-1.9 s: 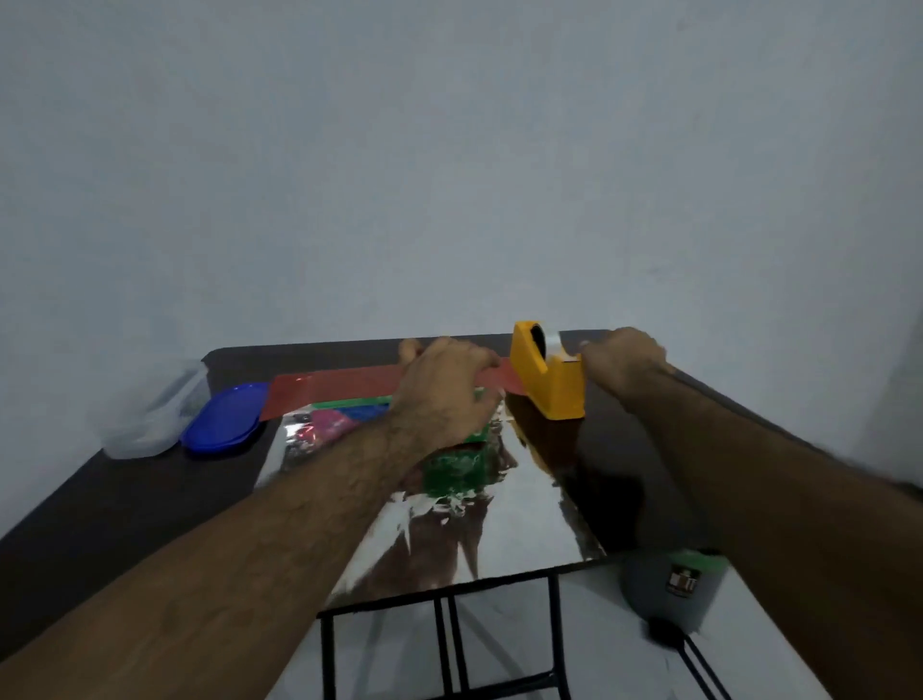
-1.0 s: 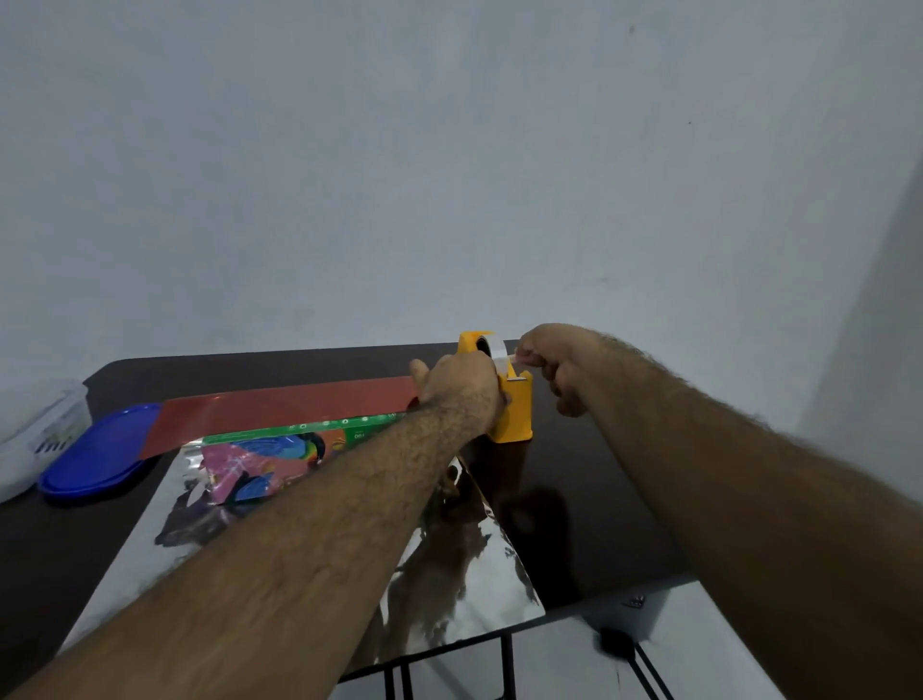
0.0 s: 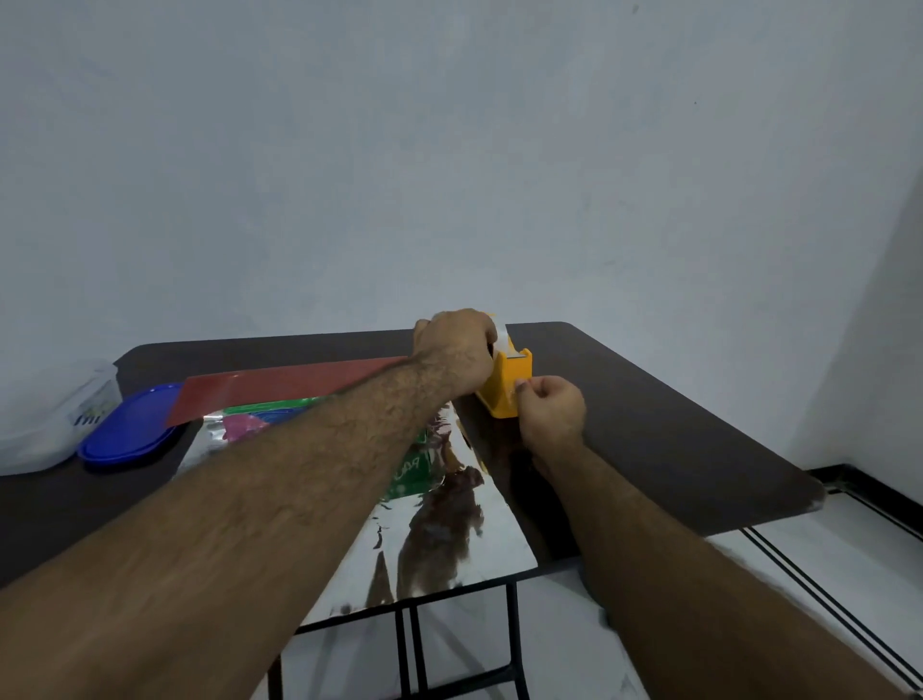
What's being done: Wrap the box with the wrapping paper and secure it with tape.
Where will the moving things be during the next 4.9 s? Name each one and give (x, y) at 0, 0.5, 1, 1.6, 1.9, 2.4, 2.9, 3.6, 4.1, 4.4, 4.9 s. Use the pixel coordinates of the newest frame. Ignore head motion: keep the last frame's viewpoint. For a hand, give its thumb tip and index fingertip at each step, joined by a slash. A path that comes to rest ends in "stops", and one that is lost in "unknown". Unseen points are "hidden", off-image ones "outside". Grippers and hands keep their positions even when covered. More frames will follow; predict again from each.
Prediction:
colorful Paseo tissue box: (281, 413) (281, 413) (281, 413) (330, 430) (342, 428) (349, 428) stops
red and silver foil wrapping paper: (397, 505) (397, 505) (397, 505) (338, 489) (344, 490) stops
piece of clear tape: (519, 380) (464, 362) (413, 344) (371, 343) (381, 357) (389, 382) (393, 391) (395, 392) (399, 393) (394, 396) hidden
left hand: (477, 346)/(492, 333) (457, 372)/(453, 365) (402, 357)/(397, 352) (352, 348)/(355, 358) (362, 359)/(366, 365) (368, 394)/(372, 388) (370, 392)/(379, 392) (378, 388)/(368, 389) (415, 393)/(382, 389) (378, 396)/(350, 392) (356, 399)/(327, 395)
right hand: (523, 377)/(518, 389) (470, 361)/(472, 367) (415, 335)/(423, 348) (416, 401)/(422, 372) stops

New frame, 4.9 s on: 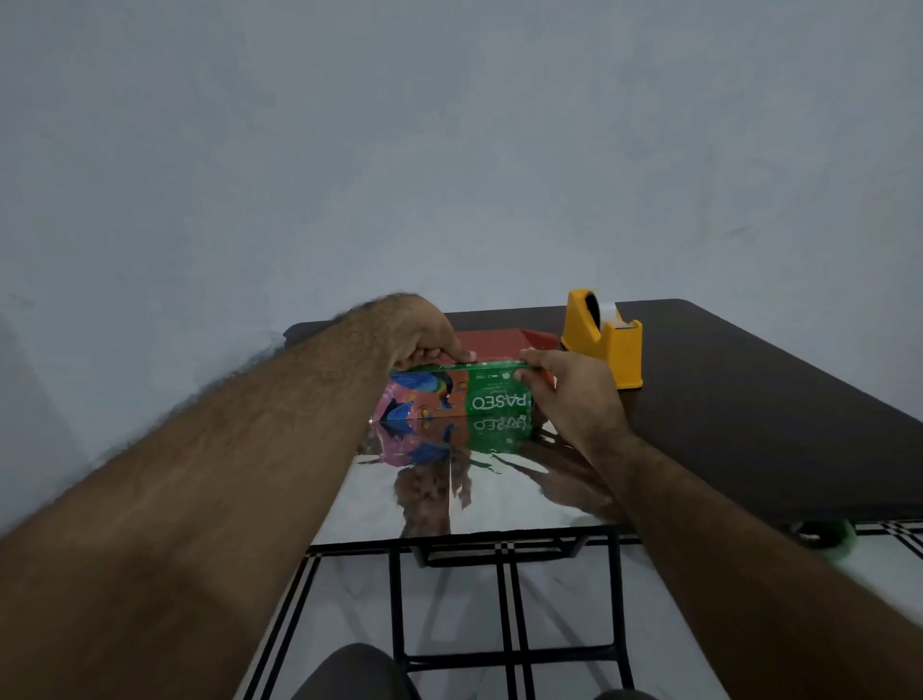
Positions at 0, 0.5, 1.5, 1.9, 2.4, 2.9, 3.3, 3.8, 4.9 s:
yellow tape dispenser: (604, 341) (604, 341) (606, 342) (613, 347) (620, 344) (623, 345) (622, 338) (618, 328) (618, 328)
colorful Paseo tissue box: (461, 391) (465, 387) (508, 403) (508, 403) (508, 403) (508, 403) (508, 403) (508, 403) (503, 390)
red and silver foil wrapping paper: (461, 442) (466, 438) (514, 453) (514, 453) (514, 453) (514, 453) (514, 453) (514, 453) (474, 437)
piece of clear tape: hidden hidden hidden hidden hidden (626, 326) (634, 344) (567, 278) (399, 321)
left hand: (469, 364)/(446, 358) (497, 334)/(487, 340) (569, 304)/(576, 308) (608, 316)/(605, 325) (616, 315)/(613, 311) (609, 338)/(613, 335) (613, 362)/(621, 355) (560, 274)/(554, 275) (378, 393)/(388, 345)
right hand: (519, 366)/(526, 345) (526, 366)/(537, 350) (614, 355)/(638, 324) (610, 358)/(631, 334) (610, 356)/(640, 332) (618, 373)/(643, 338) (621, 376)/(639, 339) (581, 283)/(563, 298) (408, 324)/(420, 326)

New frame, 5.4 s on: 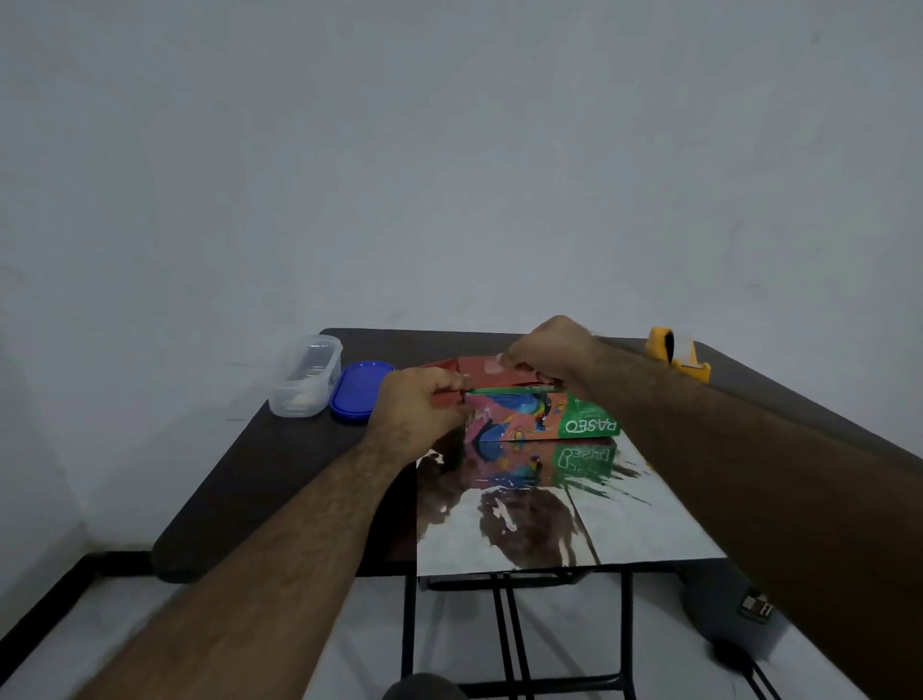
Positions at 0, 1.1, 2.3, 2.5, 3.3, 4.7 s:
piece of clear tape: (493, 365) (520, 370) (524, 340) (540, 363) (597, 382) (494, 381)
left hand: (476, 410)/(468, 378) (493, 416)/(475, 379) (500, 400)/(468, 346) (510, 408)/(483, 345) (550, 405)/(518, 345) (499, 397)/(475, 372)
right hand: (498, 366)/(519, 363) (523, 365)/(534, 369) (534, 334)/(543, 350) (550, 367)/(552, 381) (608, 383)/(604, 394) (509, 390)/(528, 376)

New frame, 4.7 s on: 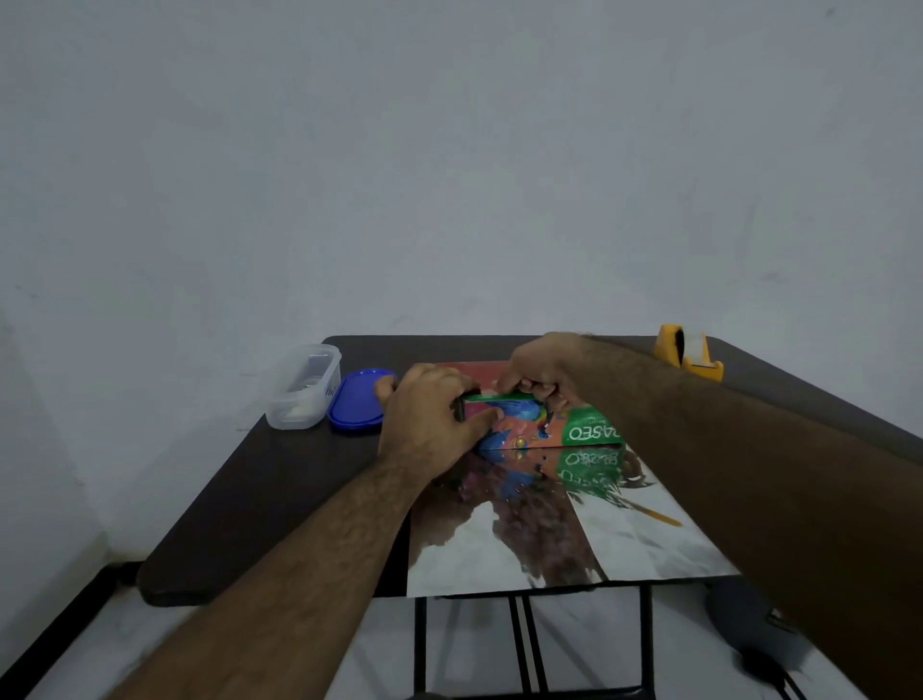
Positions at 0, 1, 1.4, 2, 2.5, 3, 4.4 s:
colorful Paseo tissue box: (541, 423) (546, 420) (523, 413) (548, 410) (535, 431) (528, 386) (515, 394)
red and silver foil wrapping paper: (542, 472) (550, 471) (523, 478) (536, 482) (556, 481) (543, 444) (536, 461)
left hand: (497, 405)/(472, 379) (503, 407)/(472, 372) (506, 416)/(501, 386) (517, 419)/(508, 319) (553, 411)/(484, 331) (492, 376)/(499, 353) (493, 468)/(511, 372)
right hand: (508, 397)/(526, 382) (521, 349)/(540, 357) (520, 435)/(516, 390) (530, 463)/(548, 467) (552, 381)/(564, 427) (549, 415)/(548, 418) (525, 414)/(556, 371)

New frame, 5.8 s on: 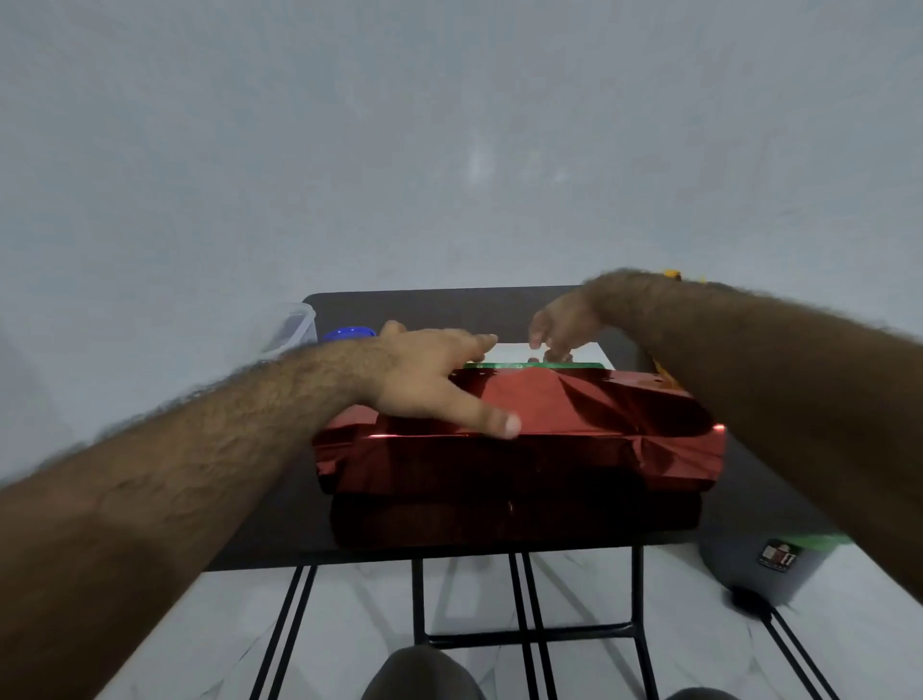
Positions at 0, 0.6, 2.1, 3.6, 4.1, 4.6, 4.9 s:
colorful Paseo tissue box: (519, 369) (503, 364) (539, 359) hidden hidden hidden hidden
red and silver foil wrapping paper: (519, 419) (509, 416) (528, 388) (512, 417) stops
left hand: (515, 420)/(497, 344) (468, 362)/(453, 315) (541, 466)/(513, 361) (486, 457)/(479, 389) (504, 434)/(467, 393) (501, 404)/(491, 399) (515, 403)/(502, 373)
right hand: (560, 361)/(544, 350) (562, 355)/(558, 355) (585, 308)/(596, 303) (548, 442)/(543, 389) (532, 436)/(549, 391) (523, 438)/(526, 354) (524, 430)/(527, 375)

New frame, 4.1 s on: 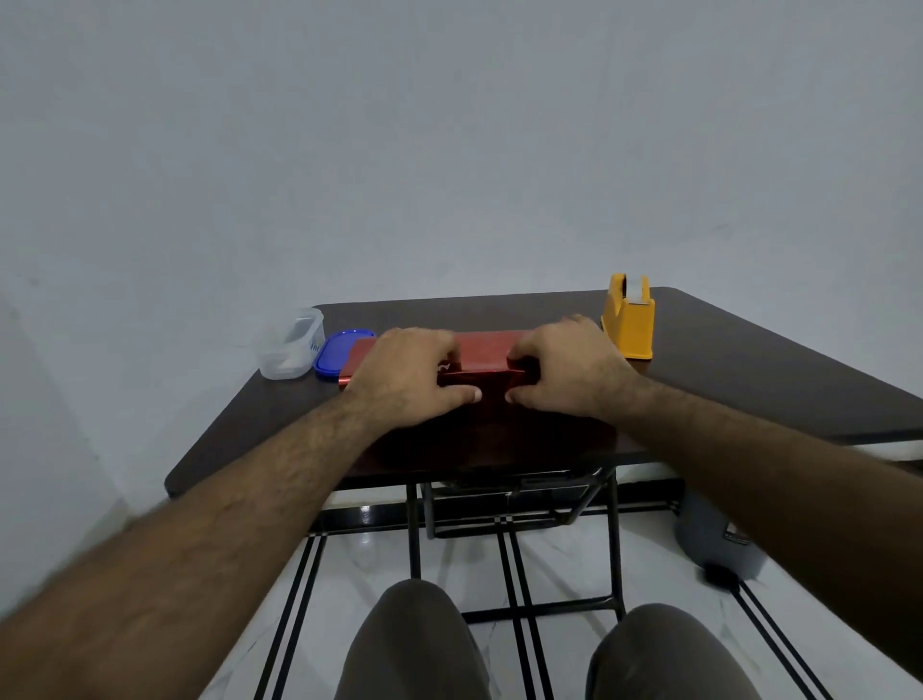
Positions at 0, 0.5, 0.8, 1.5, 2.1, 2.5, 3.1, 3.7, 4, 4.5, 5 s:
red and silver foil wrapping paper: (485, 371) (484, 374) (486, 373) (484, 374) (484, 376) (486, 376) (487, 375) (490, 351) (496, 353) (502, 356) (486, 375)
left hand: (481, 388)/(452, 362) (478, 367)/(470, 365) (488, 363)/(479, 345) (481, 383)/(480, 359) (486, 351)/(478, 345) (476, 378)/(480, 361) (473, 380)/(475, 326) (485, 401)/(486, 336) (488, 397)/(484, 339) (493, 396)/(471, 343) (436, 366)/(464, 309)
right hand: (502, 391)/(516, 361) (495, 392)/(497, 332) (495, 385)/(498, 346) (487, 388)/(490, 344) (483, 397)/(500, 356) (499, 386)/(514, 331) (514, 360)/(528, 362) (489, 310)/(480, 275) (490, 299)/(487, 278) (503, 306)/(494, 295) (517, 357)/(489, 358)

